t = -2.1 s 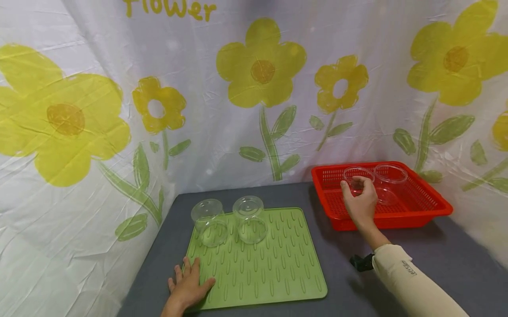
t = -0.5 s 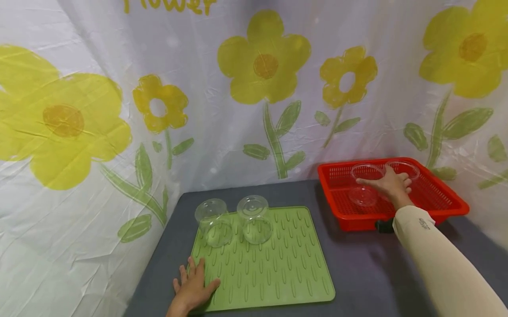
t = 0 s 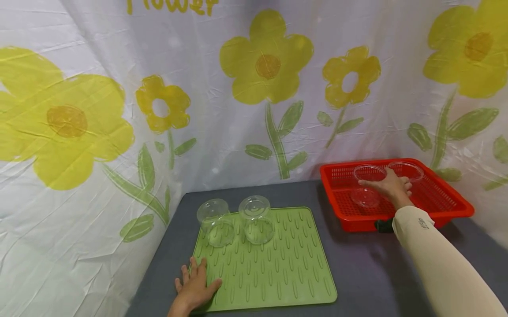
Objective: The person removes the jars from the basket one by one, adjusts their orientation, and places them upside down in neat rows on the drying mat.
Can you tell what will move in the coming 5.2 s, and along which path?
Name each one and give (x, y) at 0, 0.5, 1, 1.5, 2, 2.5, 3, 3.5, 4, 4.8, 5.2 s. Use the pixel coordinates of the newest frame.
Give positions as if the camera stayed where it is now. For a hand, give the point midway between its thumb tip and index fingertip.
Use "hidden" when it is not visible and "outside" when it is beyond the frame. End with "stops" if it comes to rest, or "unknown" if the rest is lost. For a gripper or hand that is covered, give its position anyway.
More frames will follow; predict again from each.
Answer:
clear plastic jar: (367, 186) (368, 187) (368, 188) (367, 187) (367, 183) (354, 187) (334, 205) (313, 228) (301, 240) (294, 240) (294, 242)
right hand: (369, 174) (368, 175) (368, 176) (365, 174) (364, 169) (352, 174) (332, 192) (310, 217) (298, 230) (301, 232) (306, 239)

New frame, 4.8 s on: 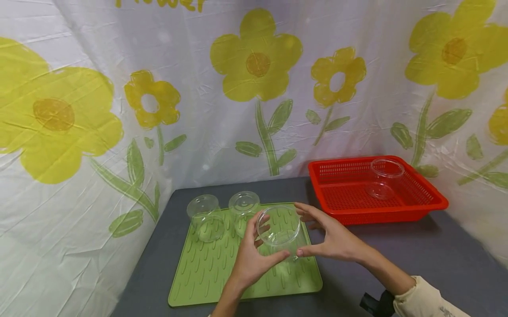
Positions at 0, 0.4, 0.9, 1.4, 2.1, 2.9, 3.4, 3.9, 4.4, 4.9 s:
left hand: (272, 228) (268, 228) (269, 226) (270, 223) (271, 218) (278, 222) (273, 221) (265, 219) (264, 219) (284, 233)
right hand: (289, 225) (293, 232) (287, 230) (287, 228) (287, 227) (287, 233) (289, 229) (299, 215) (298, 216) (289, 224)

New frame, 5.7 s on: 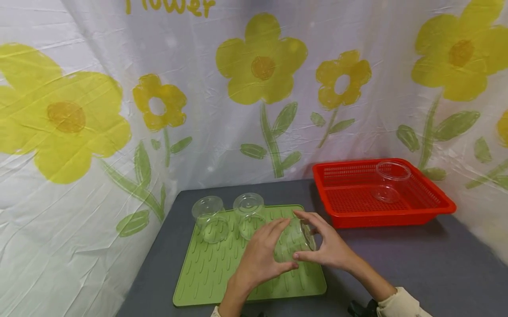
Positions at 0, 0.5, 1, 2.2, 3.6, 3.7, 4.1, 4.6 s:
clear plastic jar: (291, 239) (291, 237) (292, 235) (294, 228) (289, 215) stops
left hand: (290, 242) (286, 239) (280, 234) (260, 234) (208, 256) stops
right hand: (288, 231) (289, 229) (293, 226) (295, 217) (287, 205) stops

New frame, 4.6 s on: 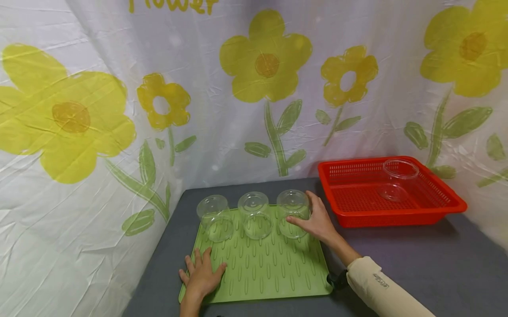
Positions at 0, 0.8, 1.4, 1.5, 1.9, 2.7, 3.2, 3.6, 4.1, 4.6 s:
right hand: (292, 203) (322, 174) (374, 159) (384, 158) (411, 160) (409, 179) (407, 173) (399, 173) stops

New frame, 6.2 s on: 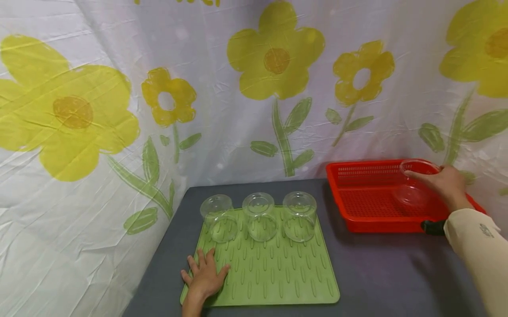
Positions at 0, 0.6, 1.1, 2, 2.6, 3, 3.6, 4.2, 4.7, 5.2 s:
clear plastic jar: hidden (411, 178) (395, 179) (353, 190) (325, 215) (312, 226) (307, 228) (303, 229) (304, 233) (308, 236)
left hand: (217, 257) (217, 257) (217, 249) (252, 222) (298, 216) (302, 218) (296, 223) (288, 223) (290, 227) (287, 227)

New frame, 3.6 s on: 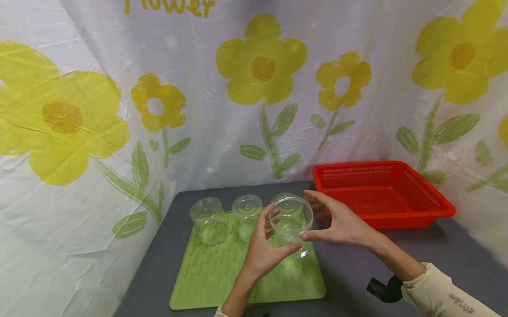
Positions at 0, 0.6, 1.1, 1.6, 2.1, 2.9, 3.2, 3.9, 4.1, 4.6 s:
clear plastic jar: (293, 226) (289, 227) (290, 231) (294, 233) (297, 240) stops
left hand: (282, 221) (275, 221) (277, 225) (274, 225) (289, 227) (294, 233) (289, 231) (280, 232) stops
right hand: (297, 213) (296, 223) (293, 226) (296, 228) (294, 237) (294, 240) (300, 236) (309, 231) stops

